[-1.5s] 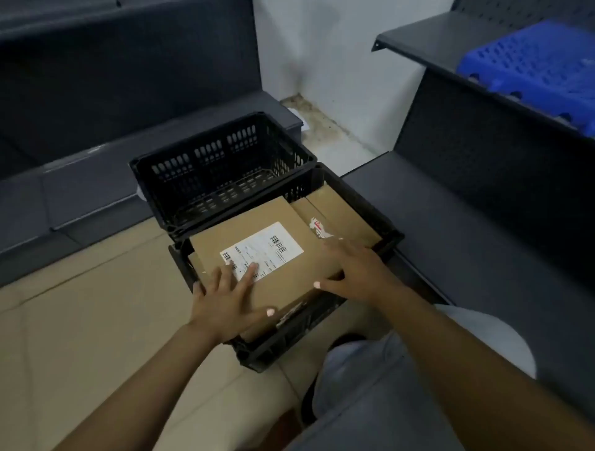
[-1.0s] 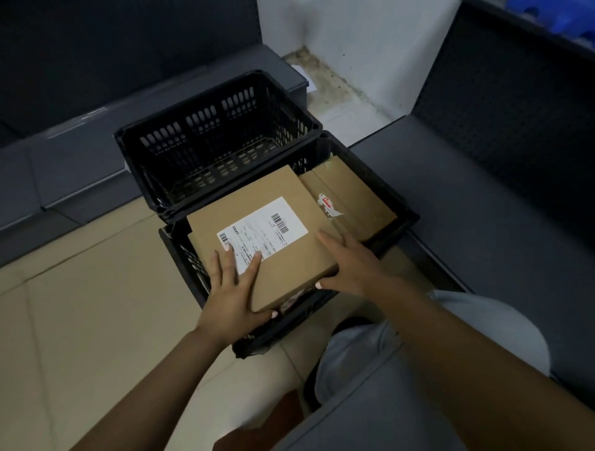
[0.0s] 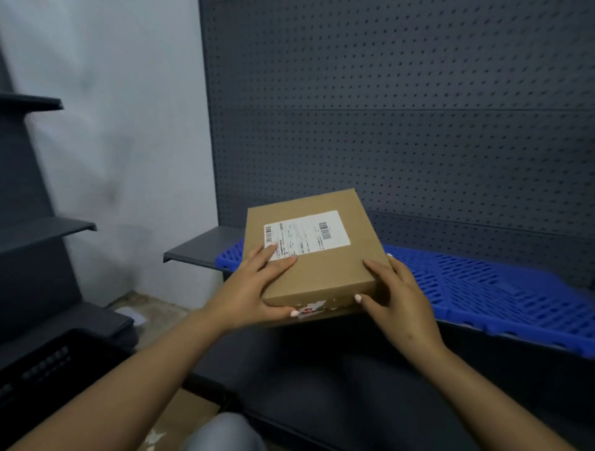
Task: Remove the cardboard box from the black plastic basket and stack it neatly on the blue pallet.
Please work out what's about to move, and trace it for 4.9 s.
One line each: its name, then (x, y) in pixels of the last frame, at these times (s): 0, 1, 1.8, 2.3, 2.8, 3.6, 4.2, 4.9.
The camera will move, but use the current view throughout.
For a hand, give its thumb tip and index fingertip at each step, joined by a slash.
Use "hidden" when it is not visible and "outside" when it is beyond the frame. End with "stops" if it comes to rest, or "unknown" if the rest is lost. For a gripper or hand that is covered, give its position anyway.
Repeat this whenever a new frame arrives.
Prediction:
cardboard box with shipping label: (313, 253) (290, 239) (271, 238) stops
left hand: (296, 312)/(294, 253) (265, 256)/(261, 227) (218, 276)/(211, 242) outside/(78, 425) outside outside outside outside
right hand: (358, 298)/(365, 258) (312, 260)/(314, 237) (279, 271)/(280, 239) (173, 418)/(167, 371) outside outside outside outside

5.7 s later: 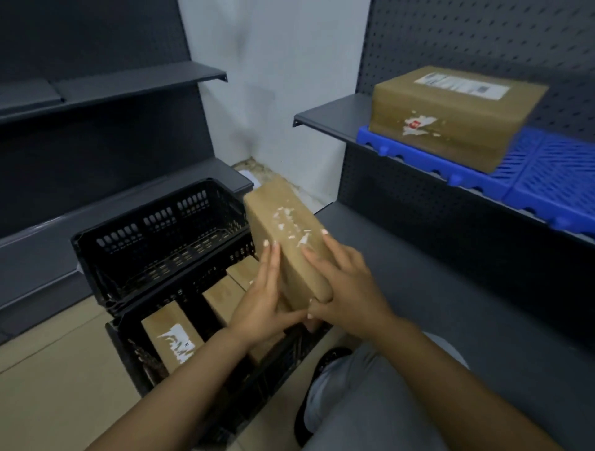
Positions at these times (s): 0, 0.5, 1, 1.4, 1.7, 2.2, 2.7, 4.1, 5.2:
cardboard box with shipping label: (288, 242) (262, 285) (263, 293) (260, 290) (274, 229) outside outside outside (489, 150)
left hand: (315, 312)/(270, 239) (267, 339)/(217, 274) (250, 342)/(215, 292) (249, 332)/(222, 284) (261, 296)/(229, 234) (516, 137)/outside outside (548, 140)/(521, 101) (253, 305)/(236, 275)
right hand: (308, 302)/(300, 243) (267, 340)/(269, 277) (297, 324)/(301, 276) (295, 320)/(300, 274) (327, 275)/(327, 236) outside outside outside (274, 282)/(274, 244)

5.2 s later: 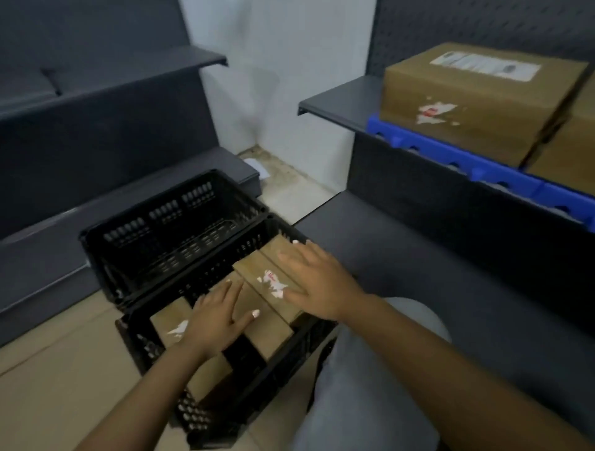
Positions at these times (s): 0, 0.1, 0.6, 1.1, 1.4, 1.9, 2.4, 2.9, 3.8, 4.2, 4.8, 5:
cardboard box with shipping label: (189, 344) (189, 344) (174, 341) (183, 324) (186, 300) (206, 300) (198, 298) (197, 304) (262, 282) (249, 290) (340, 84) (426, 29)
left hand: (258, 310)/(240, 276) (245, 325)/(226, 291) (236, 365)/(196, 338) (236, 357)/(199, 317) (233, 343)/(207, 294) (267, 299)/(244, 274) (254, 306)/(243, 265) (225, 296)/(216, 255) (230, 296)/(206, 266) (199, 292)/(196, 273) (238, 109)/(230, 43) (308, 33)/outside
right hand: (279, 288)/(279, 246) (254, 308)/(255, 269) (257, 336)/(259, 300) (258, 338)/(259, 307) (259, 328)/(262, 291) (259, 345)/(274, 280) (235, 345)/(251, 280) (212, 326)/(225, 262) (264, 331)/(252, 277) (270, 314)/(293, 272) (395, 180)/(425, 114) (507, 143)/(568, 53)

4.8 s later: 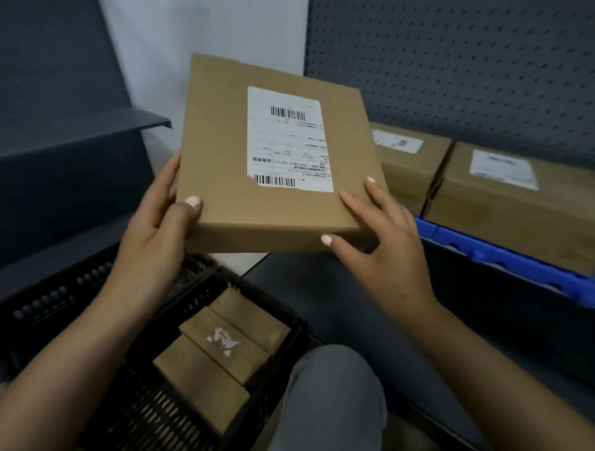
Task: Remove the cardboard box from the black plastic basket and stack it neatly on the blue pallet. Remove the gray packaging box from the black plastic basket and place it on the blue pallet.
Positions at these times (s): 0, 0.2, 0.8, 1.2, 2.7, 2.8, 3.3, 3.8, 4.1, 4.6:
cardboard box with shipping label: (277, 156) (341, 119) outside outside outside outside outside stops
left hand: (190, 191)/(182, 140) (247, 143)/(232, 81) outside outside outside outside outside outside outside outside
right hand: (326, 238)/(342, 187) (396, 212)/(419, 155) outside outside outside outside outside outside outside outside

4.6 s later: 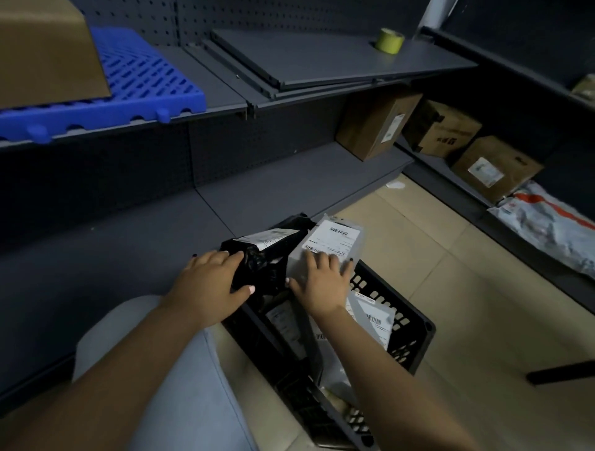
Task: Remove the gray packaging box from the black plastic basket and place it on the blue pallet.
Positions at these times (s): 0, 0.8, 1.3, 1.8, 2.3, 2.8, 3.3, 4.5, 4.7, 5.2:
gray packaging box: (327, 253) (339, 259) (345, 229) (238, 36) (168, 49) (126, 20) (121, 15) (132, 18) stops
left hand: (253, 285)/(242, 247) (274, 272)/(269, 233) (180, 214)/(172, 161) (31, 85)/(13, 4) (16, 76)/outside outside outside outside outside unknown
right hand: (288, 277)/(308, 250) (313, 268)/(350, 245) (343, 226)/(356, 213) (216, 43)/(250, 4) (157, 98)/(171, 56) (95, 31)/outside (99, 38)/outside (20, 64)/outside outside outside

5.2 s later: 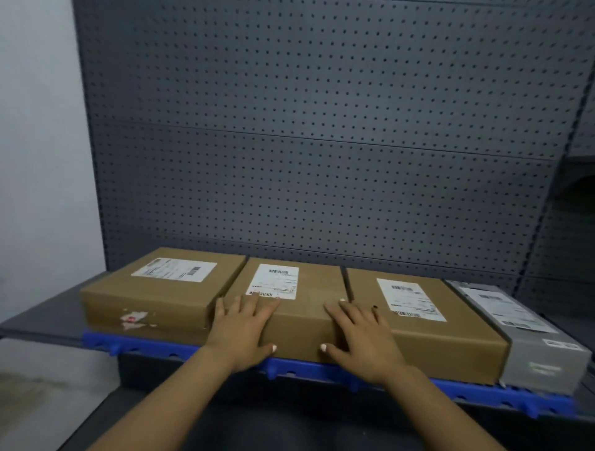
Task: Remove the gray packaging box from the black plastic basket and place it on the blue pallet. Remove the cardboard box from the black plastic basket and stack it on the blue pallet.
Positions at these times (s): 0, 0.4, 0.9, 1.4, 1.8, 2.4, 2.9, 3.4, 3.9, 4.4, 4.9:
left hand: (279, 343)/(278, 292) (278, 342)/(277, 290) outside/(74, 381) outside outside outside outside outside outside unknown
right hand: (321, 343)/(327, 299) (314, 343)/(326, 300) (155, 424)/(169, 353) outside outside outside outside outside outside outside outside

